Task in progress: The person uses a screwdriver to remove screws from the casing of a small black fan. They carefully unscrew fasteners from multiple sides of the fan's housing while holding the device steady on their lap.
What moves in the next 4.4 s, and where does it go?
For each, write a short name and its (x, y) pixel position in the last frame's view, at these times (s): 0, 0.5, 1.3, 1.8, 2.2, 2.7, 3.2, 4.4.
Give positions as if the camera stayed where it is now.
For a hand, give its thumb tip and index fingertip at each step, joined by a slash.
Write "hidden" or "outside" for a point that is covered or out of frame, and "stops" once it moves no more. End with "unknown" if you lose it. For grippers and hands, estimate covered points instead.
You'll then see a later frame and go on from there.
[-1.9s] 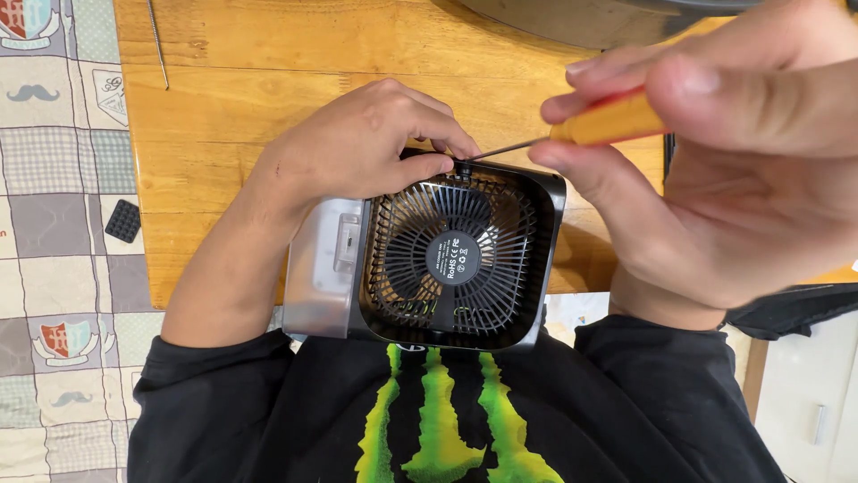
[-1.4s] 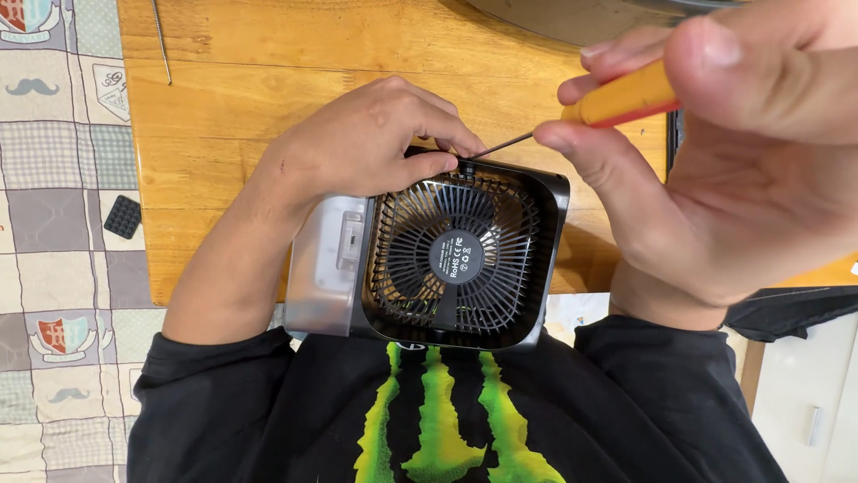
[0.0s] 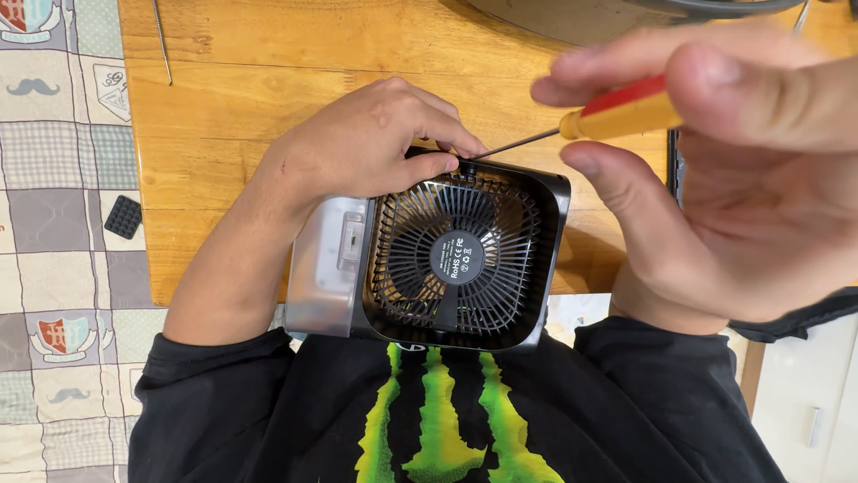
right hand: (587, 115)/(614, 101) (580, 114)/(608, 99) (574, 116)/(605, 97) (565, 111)/(599, 89) (564, 116)/(600, 93) (557, 109)/(594, 85) (554, 108)/(592, 80) (563, 107)/(608, 73)

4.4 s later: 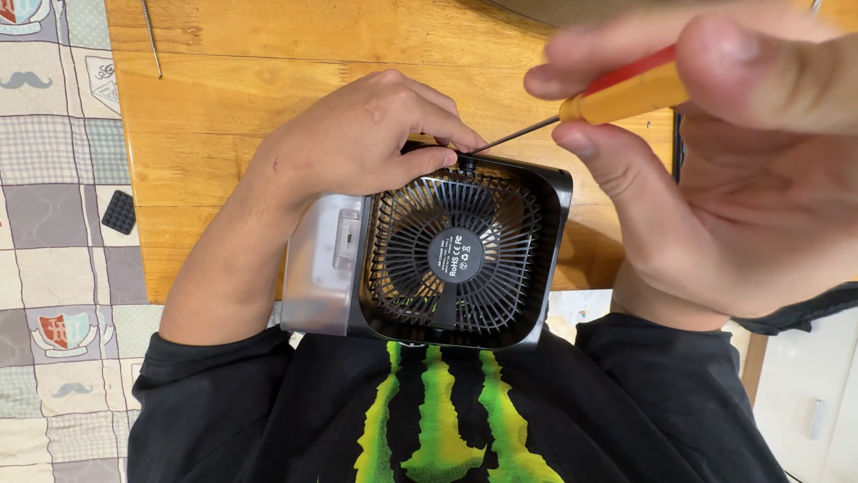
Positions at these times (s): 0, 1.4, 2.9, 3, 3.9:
small black fan with translucent tank: (434, 251) (432, 251) (421, 229) (420, 221) (420, 221)
yellow and red screwdriver: (606, 101) (607, 111) hidden hidden (755, 53)
left hand: (456, 156)/(487, 153) (456, 156)/(485, 151) (426, 133)/(456, 137) (417, 120)/(447, 128) (416, 123)/(435, 138)
right hand: (562, 101)/(609, 65) (569, 118)/(643, 51) unknown

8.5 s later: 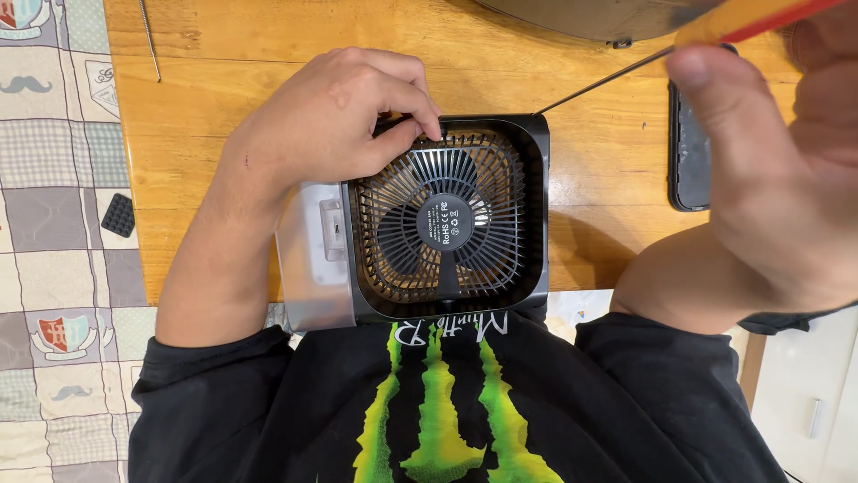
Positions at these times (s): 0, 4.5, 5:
right hand: (683, 21)/(687, 30) (696, 19)/(703, 9) (683, 10)/(700, 35)

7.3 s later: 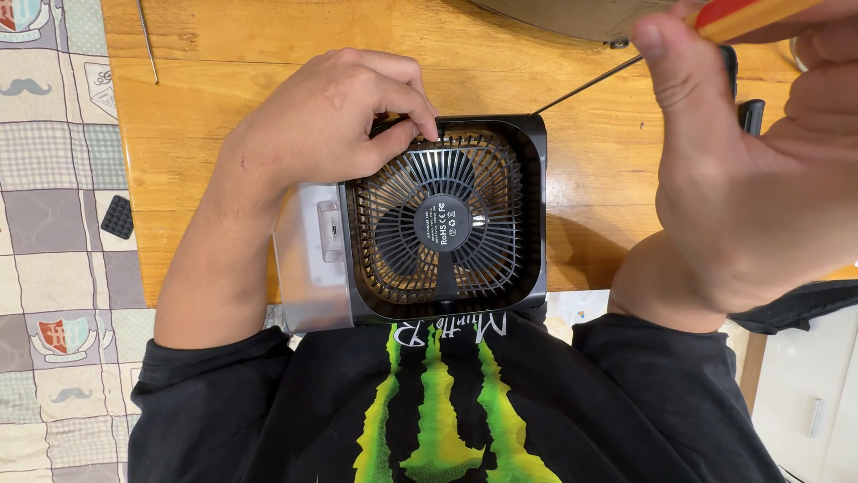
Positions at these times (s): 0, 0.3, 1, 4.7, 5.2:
small black fan with translucent tank: (417, 223) (416, 223) (417, 222) (462, 163) (474, 148)
yellow and red screwdriver: (701, 23) (704, 22) (704, 26) (688, 191) (533, 256)
left hand: (412, 126)/(430, 141) (411, 127)/(432, 142) (412, 126)/(432, 141) (428, 119)/(435, 8) (452, 82)/(427, 31)
right hand: outside/(709, 34) outside/(719, 36) (674, 10)/(678, 41) (785, 239)/(712, 179) (545, 255)/(470, 223)

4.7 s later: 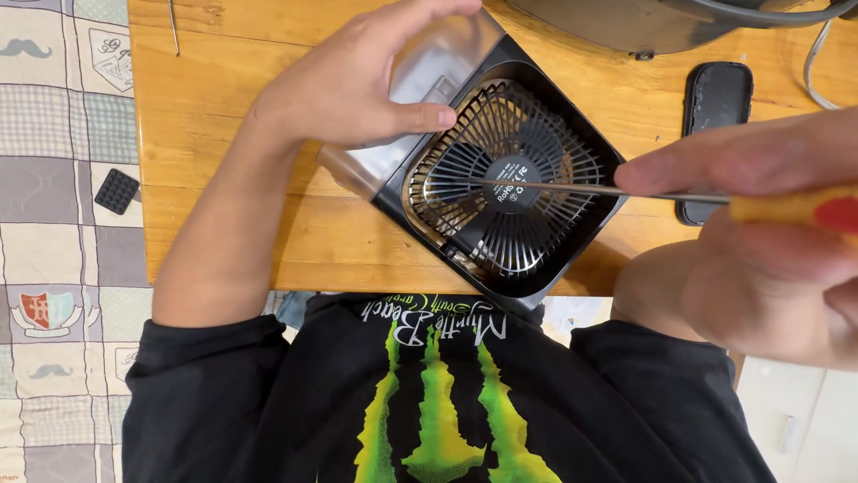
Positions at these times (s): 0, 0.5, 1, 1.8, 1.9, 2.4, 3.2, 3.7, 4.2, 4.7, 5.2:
small black fan with translucent tank: (485, 164) (498, 149) (494, 149) (504, 138) (507, 140) (510, 140) (509, 134) (519, 141) (525, 145) (510, 140) (511, 138)
yellow and red screwdriver: (737, 207) (574, 260) (548, 243) (482, 180) (484, 186) (492, 208) (485, 192) (494, 233) (493, 179) (488, 181) (504, 239)
left hand: (455, 117)/(474, 6) (482, 81)/(463, 28) outside/(405, 47) (398, 170)/(419, 173) (396, 180)/(416, 181) (413, 200)/(413, 185) (419, 209)/(420, 174) (426, 195)/(419, 190) (423, 180)/(426, 192) (420, 187)/(430, 191) (418, 196)/(418, 189)
right hand: (850, 259)/(754, 197) (598, 260)/(504, 223) (587, 246)/(490, 216) (445, 197)/(459, 166) (436, 202)/(468, 152) (459, 259)/(465, 175) (474, 234)/(489, 168) (568, 228)/(658, 72) (678, 233)/outside (482, 218)/(458, 150) (532, 274)/(420, 214)

